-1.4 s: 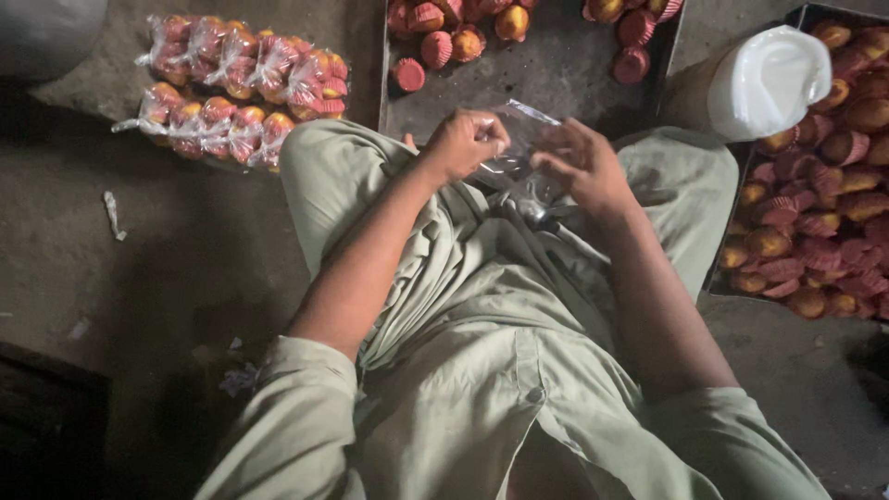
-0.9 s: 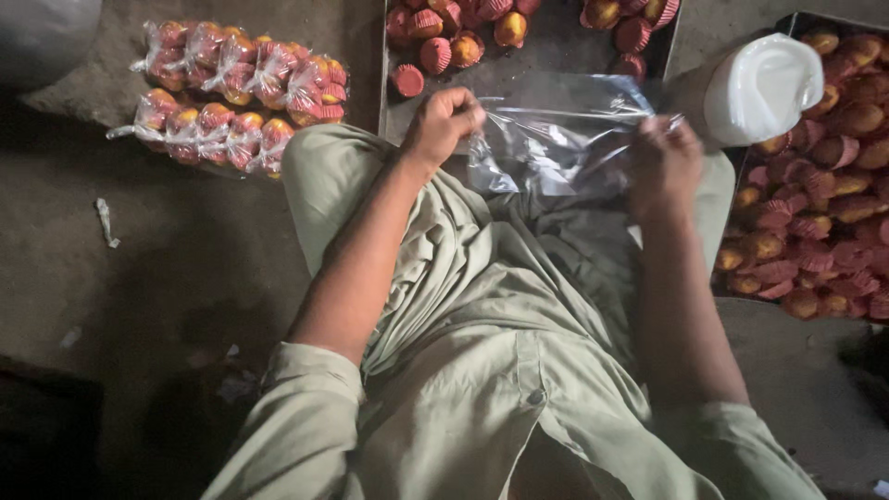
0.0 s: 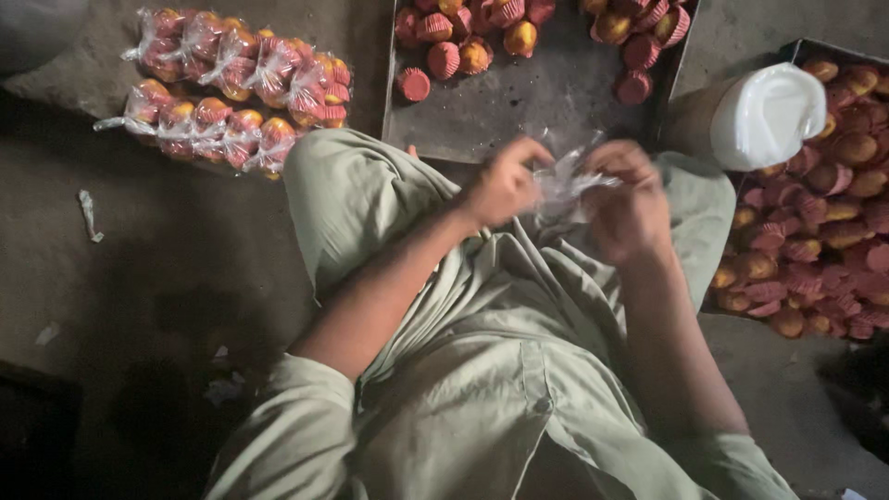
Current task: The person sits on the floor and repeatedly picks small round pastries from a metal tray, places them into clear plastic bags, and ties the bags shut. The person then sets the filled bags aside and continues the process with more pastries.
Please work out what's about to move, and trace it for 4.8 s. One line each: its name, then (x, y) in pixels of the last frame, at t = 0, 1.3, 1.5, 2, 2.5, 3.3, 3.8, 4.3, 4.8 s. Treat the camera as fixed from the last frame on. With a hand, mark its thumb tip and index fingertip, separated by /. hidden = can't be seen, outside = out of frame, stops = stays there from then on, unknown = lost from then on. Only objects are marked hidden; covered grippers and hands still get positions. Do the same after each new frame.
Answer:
clear plastic bag: (567, 181) (361, 16) outside (539, 57) (554, 90) (530, 99) (543, 141) (565, 195) (528, 148)
stack of pastries in red paper cups: hidden (432, 30) (476, 30) (543, 129) (556, 163) (553, 179) (558, 187) (561, 206) hidden
left hand: (536, 188)/(551, 166) (414, 43)/(387, 17) (464, 36)/(452, 10) (525, 123)/(529, 116) (533, 133)/(550, 152) (537, 140)/(546, 143) (532, 175)/(543, 157) (573, 165)/(610, 150) (516, 130)/(548, 101)
right hand: (585, 188)/(587, 165) (421, 39)/outside (452, 57)/(482, 5) (544, 139)/(570, 110) (547, 175)/(593, 143) (540, 201)/(586, 152) (559, 215)/(565, 185) (559, 188)/(549, 173) (547, 171)/(538, 155)

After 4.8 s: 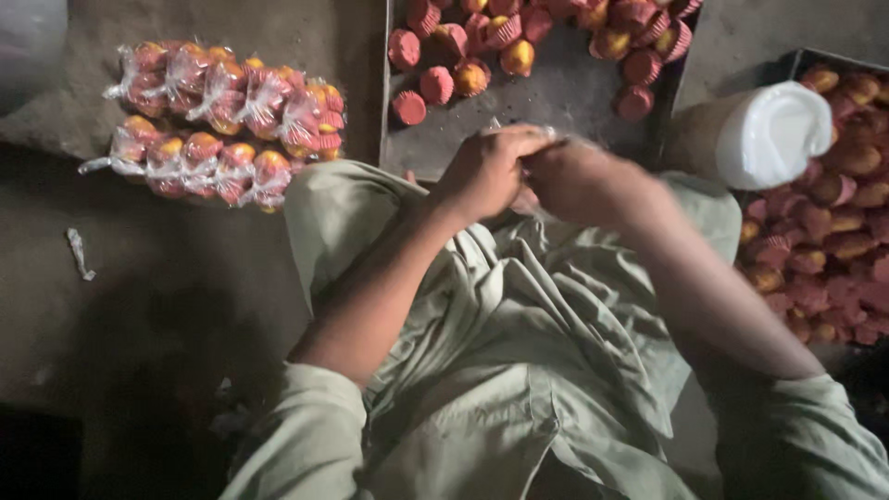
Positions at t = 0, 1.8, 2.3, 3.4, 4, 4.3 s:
clear plastic bag: (531, 174) outside (548, 157) (652, 288) (675, 327) (623, 266)
stack of pastries in red paper cups: hidden (357, 21) (529, 151) (616, 288) (601, 273) (592, 264)
stack of pastries in red paper cups: hidden hidden (626, 145) (656, 265) (624, 247) (606, 236)
left hand: (520, 160)/(552, 130) (344, 54)/outside (509, 139)/(548, 98) (754, 366)/(759, 362) (663, 300)/(677, 291) (586, 259)/(583, 245)
right hand: (550, 193)/(541, 177) (417, 30)/outside (603, 183)/(661, 147) (656, 325)/(656, 309) (671, 345)/(677, 334) (618, 286)/(630, 265)

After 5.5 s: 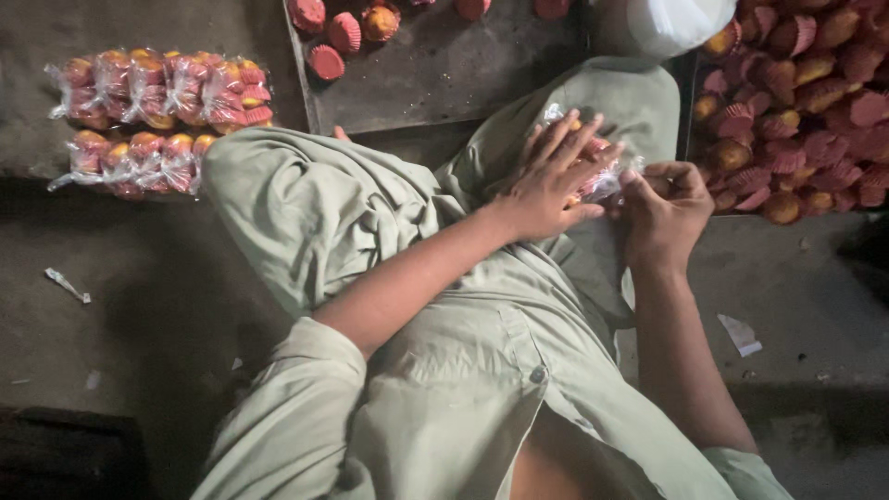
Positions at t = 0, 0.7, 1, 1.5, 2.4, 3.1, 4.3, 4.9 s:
clear plastic bag: (586, 164) (552, 170) (446, 120) (269, 84) (266, 96) stops
clear plastic bag: hidden hidden hidden hidden (575, 64) (325, 78) (407, 84) (425, 88)
left hand: (598, 214)/(620, 147) (569, 203)/(576, 195) (411, 95)/(417, 89) (259, 69)/(235, 54) (485, 144)/(476, 114) (302, 67)/(284, 40) (395, 64)/(386, 73) (414, 62)/(403, 78)
right hand: (630, 175)/(647, 166) (588, 221)/(569, 192) (541, 169)/(542, 145) (526, 160)/(529, 137) (551, 130)/(535, 116) (440, 176)/(444, 159) (478, 16)/outside (444, 59)/outside

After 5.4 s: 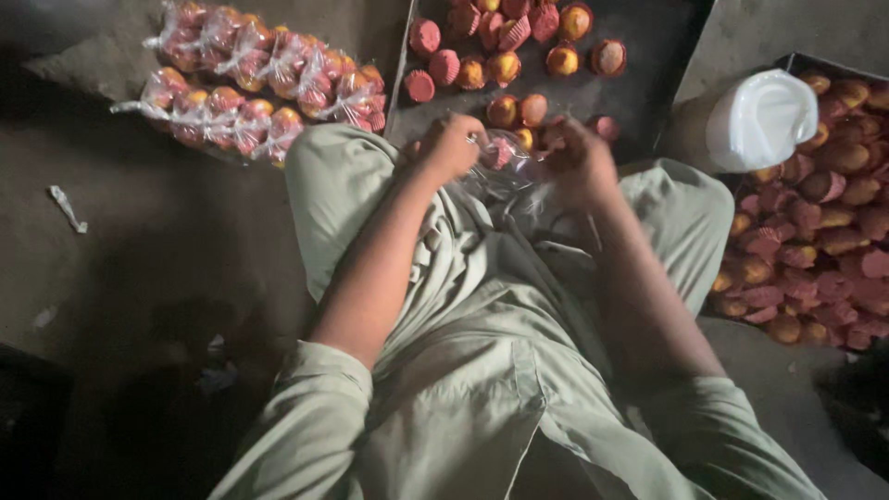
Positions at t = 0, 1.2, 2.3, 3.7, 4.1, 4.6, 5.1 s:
clear plastic bag: (506, 167) (525, 168) (531, 163) (464, 78) (476, 51) (448, 43) (443, 54)
stack of pastries in red paper cups: hidden hidden hidden (502, 115) (492, 130) (483, 106) (480, 124)
left hand: (477, 139)/(484, 135) (491, 114)/(492, 111) (504, 138)/(497, 134) (467, 136)/(443, 94) (489, 114)/(495, 90) (466, 94)/(477, 69) (492, 97)/(481, 80)
right hand: (572, 120)/(547, 124) (583, 173)/(584, 173) (555, 169)/(569, 179) (589, 114)/(594, 106) (546, 120)/(576, 108) (539, 140)/(557, 124) (554, 101)/(579, 67)

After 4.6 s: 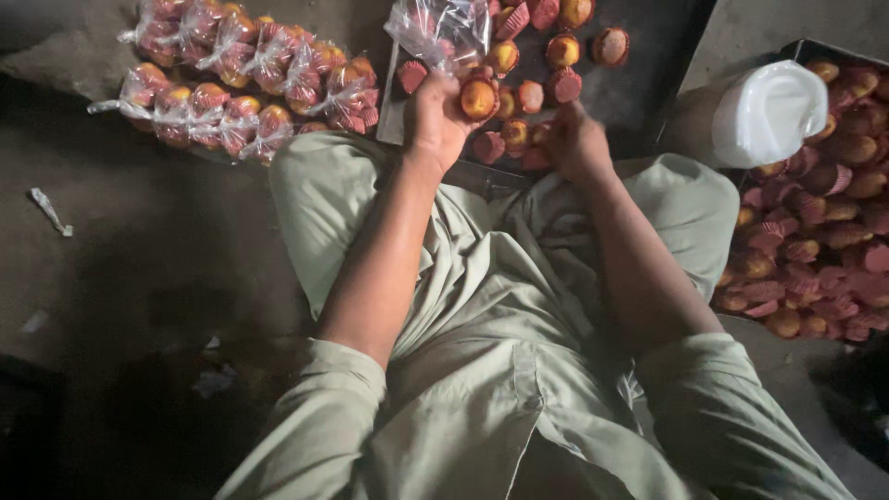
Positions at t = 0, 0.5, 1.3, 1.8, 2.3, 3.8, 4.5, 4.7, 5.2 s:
clear plastic bag: (440, 33) (435, 43) (527, 46) (535, 60) (499, 75) (446, 37) (397, 27) (392, 20) (408, 29)
stack of pastries in red paper cups: (478, 99) (475, 117) (561, 121) (570, 137) (641, 157) (442, 44) (393, 22) (389, 17) (400, 28)
stack of pastries in red paper cups: hidden hidden hidden hidden hidden (542, 148) (536, 78) (557, 46) (539, 32)
left hand: (460, 87)/(471, 60) (487, 89)/(476, 70) (534, 108)/(541, 100) (536, 123)/(550, 112) (469, 97)/(475, 89) (410, 47)/outside (367, 42)/outside (354, 38)/outside (376, 40)/outside
right hand: (536, 132)/(555, 116) (551, 92)/(577, 57) (549, 128)/(587, 104) (561, 143)/(602, 120) (604, 178)/(685, 137) (523, 153)/(541, 148) (516, 89)/(542, 60) (529, 37)/(571, 20) unknown

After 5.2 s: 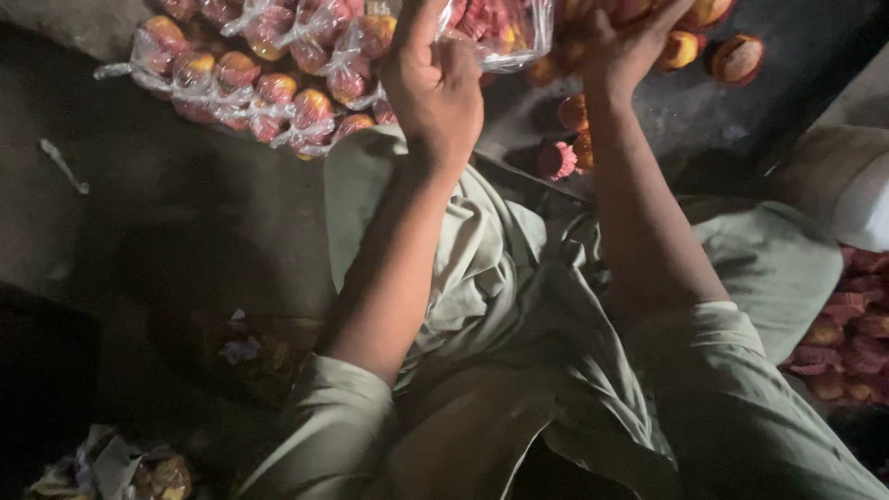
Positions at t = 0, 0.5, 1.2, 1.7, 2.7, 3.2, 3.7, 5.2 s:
clear plastic bag: (500, 31) (514, 34) (682, 196) (733, 291) (726, 389) (630, 285) (660, 260) (681, 290)
stack of pastries in red paper cups: (489, 24) (502, 34) (624, 207) (689, 301) hidden hidden hidden hidden
stack of pastries in red paper cups: (656, 26) (637, 2) (700, 224) (747, 288) hidden hidden hidden hidden
left hand: (454, 37)/outside (467, 51)/outside (647, 218)/(707, 188) (829, 430)/(811, 413) (747, 368)/(786, 368) (591, 303)/(596, 281) (632, 294)/(627, 292) (666, 254)/(674, 241)

